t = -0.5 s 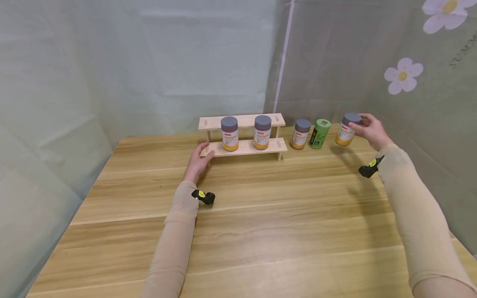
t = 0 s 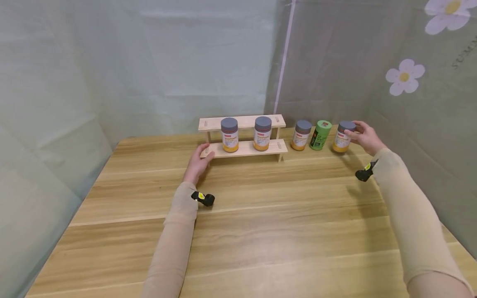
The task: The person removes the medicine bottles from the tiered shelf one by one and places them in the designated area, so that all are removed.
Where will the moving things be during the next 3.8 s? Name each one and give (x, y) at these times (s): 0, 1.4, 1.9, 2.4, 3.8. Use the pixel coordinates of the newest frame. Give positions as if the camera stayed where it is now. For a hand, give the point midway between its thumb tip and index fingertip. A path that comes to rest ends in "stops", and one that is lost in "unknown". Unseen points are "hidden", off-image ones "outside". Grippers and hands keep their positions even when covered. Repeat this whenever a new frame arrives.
right hand: (340, 126) (344, 124) (345, 121) (347, 112) (312, 102)

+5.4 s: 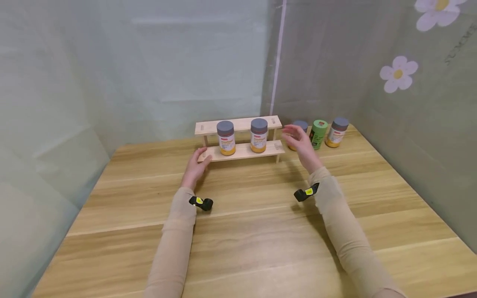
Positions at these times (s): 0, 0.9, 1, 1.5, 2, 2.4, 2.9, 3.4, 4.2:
gray-capped medicine bottle with white and orange label: (259, 136) (259, 136) (259, 136) (259, 136) (258, 135) (262, 135) (266, 135) (270, 135) (279, 134)
right hand: (277, 130) (263, 131) (262, 131) (255, 132) (252, 131) (255, 130) (260, 129) (264, 130) (273, 129)

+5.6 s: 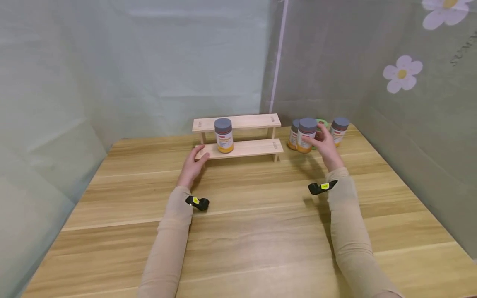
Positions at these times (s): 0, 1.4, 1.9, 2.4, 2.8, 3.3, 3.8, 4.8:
gray-capped medicine bottle with white and orange label: (306, 136) (306, 147) stops
right hand: (300, 128) (300, 140) (302, 140) (306, 138) (311, 132) (314, 126) (306, 121) (267, 128)

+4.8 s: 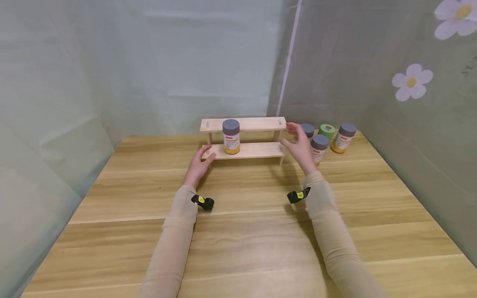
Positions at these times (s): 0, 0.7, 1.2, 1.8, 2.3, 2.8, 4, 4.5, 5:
gray-capped medicine bottle with white and orange label: (231, 137) (231, 137) (231, 137) (231, 137) (231, 137) (232, 137) (240, 136) (251, 133) (263, 133)
right hand: (275, 130) (258, 130) (240, 132) (232, 133) (226, 133) (225, 134) (232, 132) (244, 129) (255, 130)

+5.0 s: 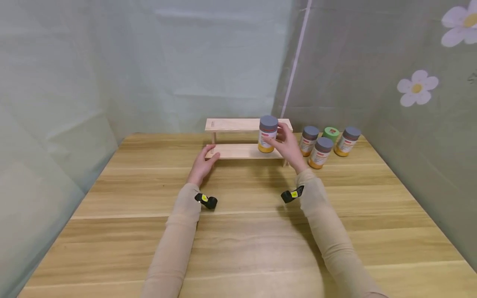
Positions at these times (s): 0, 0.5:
gray-capped medicine bottle with white and orange label: (268, 134) (279, 139)
right hand: (261, 131) (273, 136)

